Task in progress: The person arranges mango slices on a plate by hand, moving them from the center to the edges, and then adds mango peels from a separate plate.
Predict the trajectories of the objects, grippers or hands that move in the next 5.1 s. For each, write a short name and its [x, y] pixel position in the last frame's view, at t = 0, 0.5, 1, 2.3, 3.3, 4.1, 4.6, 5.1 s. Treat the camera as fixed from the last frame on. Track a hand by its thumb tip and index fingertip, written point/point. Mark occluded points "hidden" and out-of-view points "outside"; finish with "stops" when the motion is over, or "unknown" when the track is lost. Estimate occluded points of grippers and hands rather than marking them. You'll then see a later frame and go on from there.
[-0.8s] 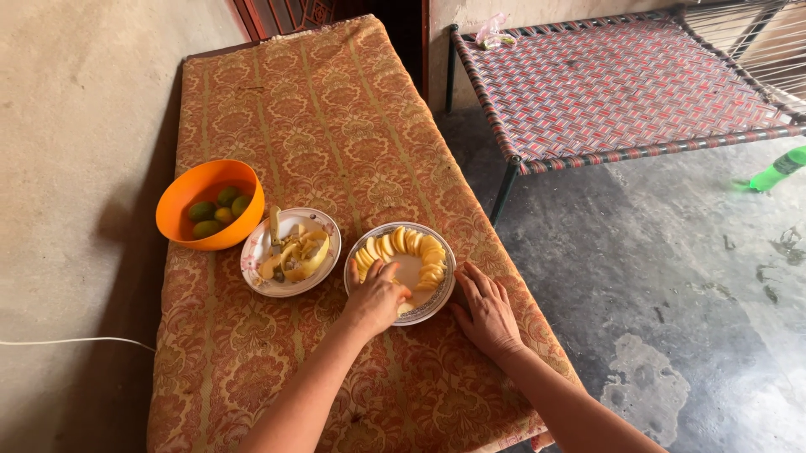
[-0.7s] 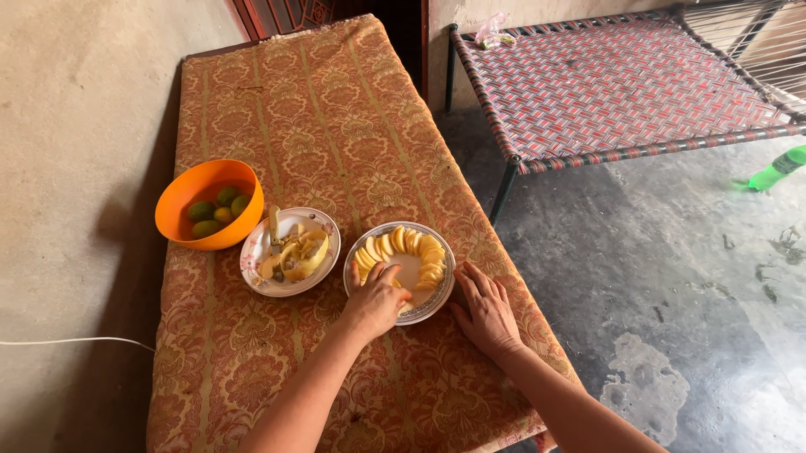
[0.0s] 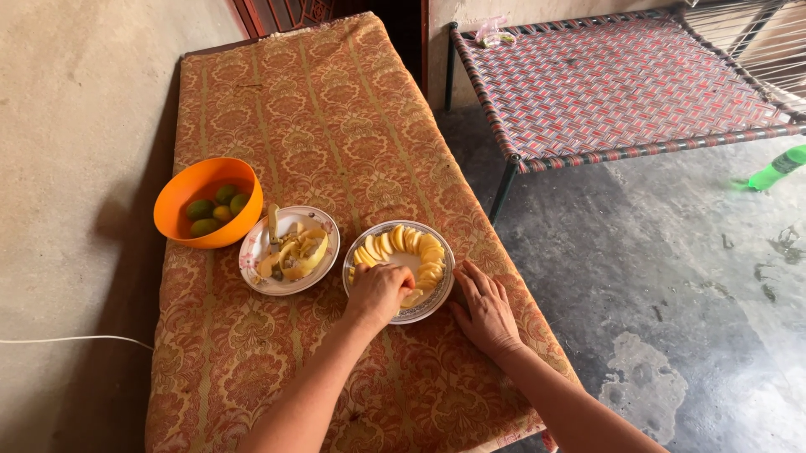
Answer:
small bunch of mango slices: [411, 297] [412, 298] [413, 298] [417, 297] [396, 289] [398, 292] [411, 293] [424, 295]
left hand: [412, 290]/[407, 289] [414, 282]/[417, 281] [413, 279]/[411, 279] [413, 288]/[406, 285] [411, 330]/[402, 297] [402, 316]/[396, 310] [423, 294]/[415, 291] [417, 290]/[412, 284]

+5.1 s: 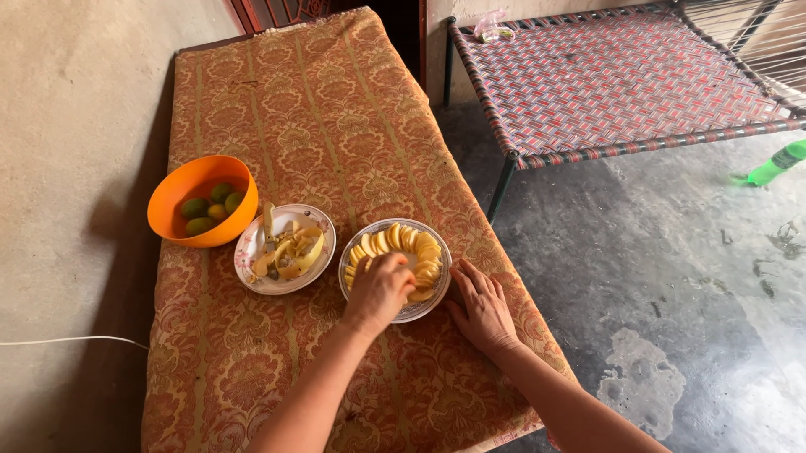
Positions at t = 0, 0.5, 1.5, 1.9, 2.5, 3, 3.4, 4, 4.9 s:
yellow mango slice: hidden hidden hidden hidden hidden [396, 271] [372, 280] [347, 295] [339, 291]
left hand: [414, 289]/[409, 283] [421, 298]/[416, 294] [406, 282]/[403, 276] [385, 281]/[385, 276] [392, 277]/[388, 281] [390, 271]/[388, 263] [365, 287]/[363, 278] [337, 296]/[333, 290] [327, 291]/[324, 286]
right hand: [451, 305]/[454, 266] [452, 304]/[454, 265] [451, 305]/[454, 265] [451, 305]/[455, 266] [452, 305]/[456, 266] [453, 306]/[457, 267] [453, 305]/[458, 268] [390, 325]/[371, 311] [398, 309]/[375, 301]

